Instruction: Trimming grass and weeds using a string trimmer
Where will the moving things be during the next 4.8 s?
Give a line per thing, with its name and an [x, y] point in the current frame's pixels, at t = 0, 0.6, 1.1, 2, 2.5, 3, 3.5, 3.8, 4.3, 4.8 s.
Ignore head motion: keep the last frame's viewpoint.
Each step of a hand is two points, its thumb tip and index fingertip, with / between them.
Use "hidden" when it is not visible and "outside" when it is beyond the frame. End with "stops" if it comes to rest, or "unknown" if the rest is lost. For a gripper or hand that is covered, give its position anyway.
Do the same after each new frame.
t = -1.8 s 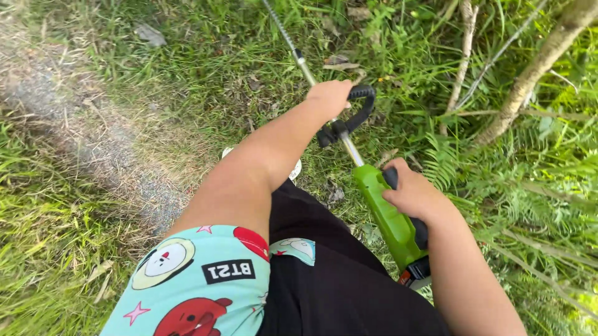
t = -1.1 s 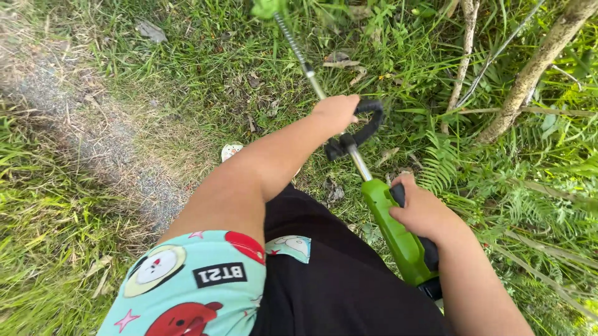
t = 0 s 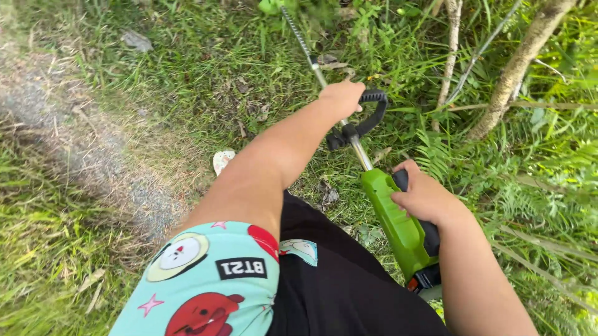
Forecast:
green cordless string trimmer: [363, 156] [378, 146] [317, 87] [308, 123] [212, 105] [205, 54] [225, 29] [169, 18] outside outside
left hand: [362, 111]/[358, 96] [386, 101]/[386, 92] [315, 41]/[311, 32] [291, 76]/[282, 70] [185, 65]/[174, 58] [194, 11]/[187, 6] outside outside outside outside
right hand: [395, 199]/[395, 177] [402, 189]/[407, 171] [338, 116]/[342, 102] [339, 154]/[341, 133] [239, 123]/[240, 102] [224, 76]/[233, 56] [236, 55]/[249, 36] [186, 42]/[198, 24] [110, 3]/outside [171, 10]/outside

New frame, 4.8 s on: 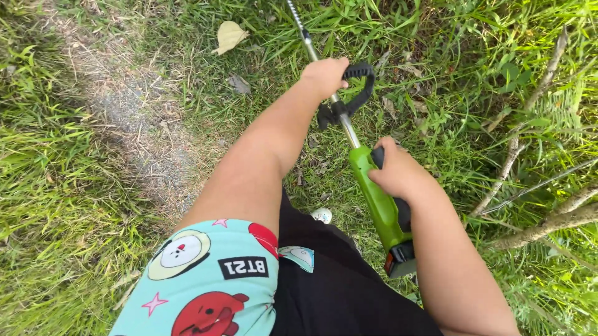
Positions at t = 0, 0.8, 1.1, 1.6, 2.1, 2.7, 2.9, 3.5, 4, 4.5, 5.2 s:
green cordless string trimmer: [350, 133] [326, 185] [323, 209] [344, 239] [323, 275] [293, 287] [302, 282] [349, 234] [291, 198] [271, 167] [342, 164]
left hand: [345, 87]/[341, 78] [304, 143]/[294, 135] [293, 167]/[286, 161] [319, 199]/[313, 192] [303, 234]/[297, 224] [275, 245]/[267, 235] [281, 239]/[273, 231] [338, 188]/[330, 179] [281, 152]/[273, 143] [269, 118]/[262, 106] [351, 116]/[352, 105]
right hand: [372, 175]/[376, 154] [353, 225]/[352, 200] [354, 249]/[350, 223] [377, 282]/[373, 255] [353, 324]/[351, 292] [325, 335]/[322, 304] [335, 328]/[331, 295] [377, 281]/[378, 255] [314, 244]/[319, 217] [287, 213]/[296, 187] [354, 213]/[365, 193]

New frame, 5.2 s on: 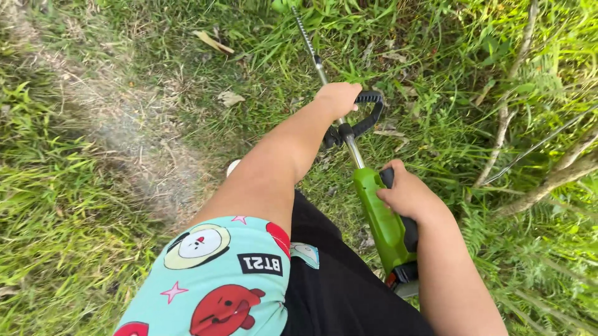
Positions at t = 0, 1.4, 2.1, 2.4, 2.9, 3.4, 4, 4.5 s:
green cordless string trimmer: [355, 153] [214, 101] [273, 80] [274, 86] [259, 117] [261, 160] [271, 182] [289, 194]
left hand: [356, 107]/[355, 97] [193, 63]/[182, 56] [272, 33]/[269, 25] [273, 36]/[270, 31] [241, 75]/[234, 68] [233, 118]/[226, 107] [253, 132]/[248, 125] [278, 142]/[274, 131]
right hand: [378, 196]/[384, 176] [246, 119]/[244, 97] [287, 112]/[301, 94] [292, 122]/[301, 103] [286, 152]/[290, 126] [295, 190]/[288, 169] [306, 219]/[303, 192] [314, 237]/[321, 210]

